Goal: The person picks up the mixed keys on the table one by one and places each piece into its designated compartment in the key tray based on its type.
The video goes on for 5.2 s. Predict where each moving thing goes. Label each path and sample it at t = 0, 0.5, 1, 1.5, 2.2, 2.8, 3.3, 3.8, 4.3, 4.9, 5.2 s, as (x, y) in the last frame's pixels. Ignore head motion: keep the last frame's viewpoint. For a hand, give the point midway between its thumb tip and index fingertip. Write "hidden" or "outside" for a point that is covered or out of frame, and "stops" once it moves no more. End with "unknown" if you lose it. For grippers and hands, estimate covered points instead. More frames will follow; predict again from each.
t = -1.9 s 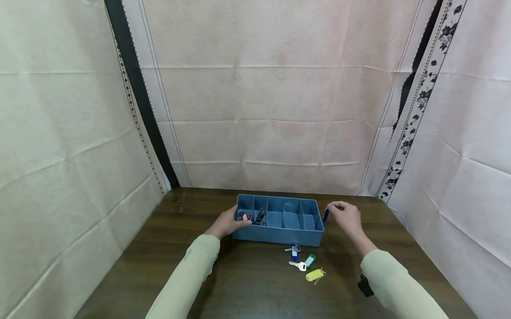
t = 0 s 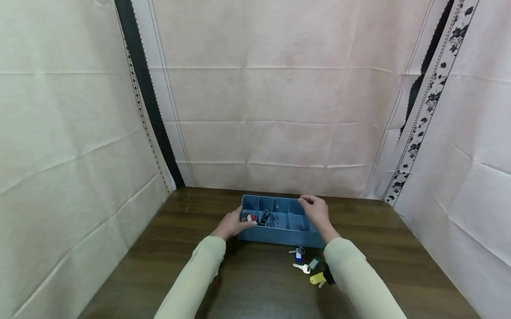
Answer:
key with blue tag: (298, 255) (298, 255) (298, 255) (298, 255) (298, 255) (298, 255) (297, 255) (298, 244) (290, 226) (286, 213) (284, 212)
right hand: (299, 199) (306, 210) (308, 230) (308, 247) (302, 247) (299, 248) (300, 246) (296, 235) (292, 217) (287, 204) (285, 202)

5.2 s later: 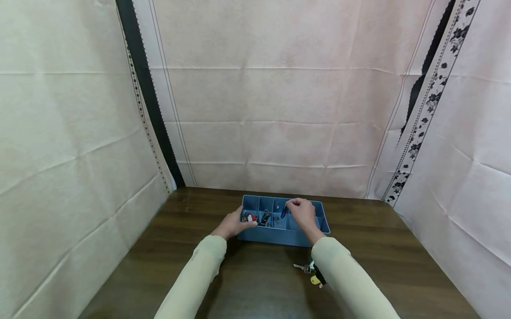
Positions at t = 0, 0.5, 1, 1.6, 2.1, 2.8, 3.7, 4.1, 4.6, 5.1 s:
key with blue tag: (284, 212) (276, 225) stops
right hand: (285, 203) (289, 199) (301, 201) (310, 206) (318, 215) (322, 243) (313, 265) (311, 267) (311, 269) (312, 263)

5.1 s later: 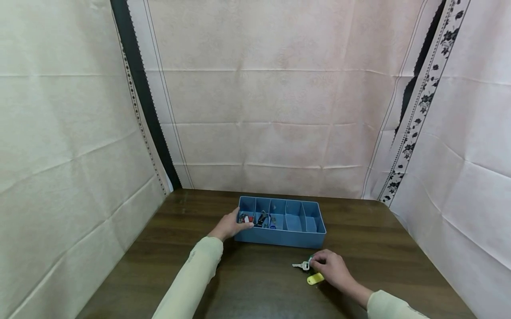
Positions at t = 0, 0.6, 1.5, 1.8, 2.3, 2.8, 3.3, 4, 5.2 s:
key with green tag: (307, 263) (309, 254) (308, 227) (306, 221) (303, 213) (300, 208) (291, 228) stops
right hand: (309, 264) (309, 247) (308, 217) (307, 211) (303, 202) (299, 198) (306, 196) (312, 201) (322, 217)

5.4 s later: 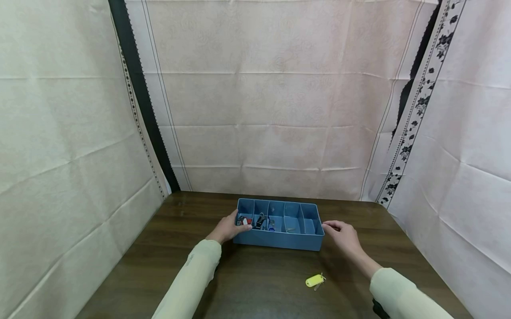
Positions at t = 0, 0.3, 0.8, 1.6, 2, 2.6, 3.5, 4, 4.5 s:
key with yellow tag: (315, 281) (315, 281) (315, 281) (315, 281) (315, 280) (317, 277) (318, 254) (318, 233) (317, 217)
right hand: (321, 225) (323, 233) (322, 250) (320, 272) (320, 274) (323, 271) (319, 244) (319, 223) (318, 208)

